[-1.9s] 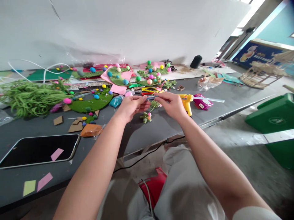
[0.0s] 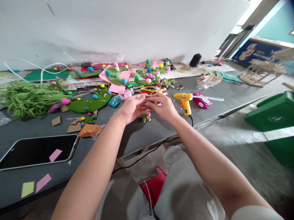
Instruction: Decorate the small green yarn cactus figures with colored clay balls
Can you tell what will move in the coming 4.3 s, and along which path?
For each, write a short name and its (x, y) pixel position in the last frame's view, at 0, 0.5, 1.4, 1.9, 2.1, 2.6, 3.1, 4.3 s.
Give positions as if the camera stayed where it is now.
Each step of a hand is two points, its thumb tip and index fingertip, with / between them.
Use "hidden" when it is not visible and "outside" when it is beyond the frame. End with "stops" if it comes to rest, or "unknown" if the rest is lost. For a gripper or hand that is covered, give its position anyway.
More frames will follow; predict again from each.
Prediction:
left hand: (148, 97)/(150, 96) (153, 101)/(151, 97) (157, 106)/(150, 90) (158, 107)/(152, 93) (158, 106)/(152, 94) (158, 107)/(151, 93) (157, 106)/(151, 93) (155, 101)/(148, 91)
right hand: (147, 103)/(145, 101) (154, 93)/(154, 95) (150, 97)/(150, 97) (151, 96)/(150, 96) (149, 99)/(148, 102) (148, 99)/(149, 102) (149, 100)/(149, 102) (154, 92)/(154, 97)

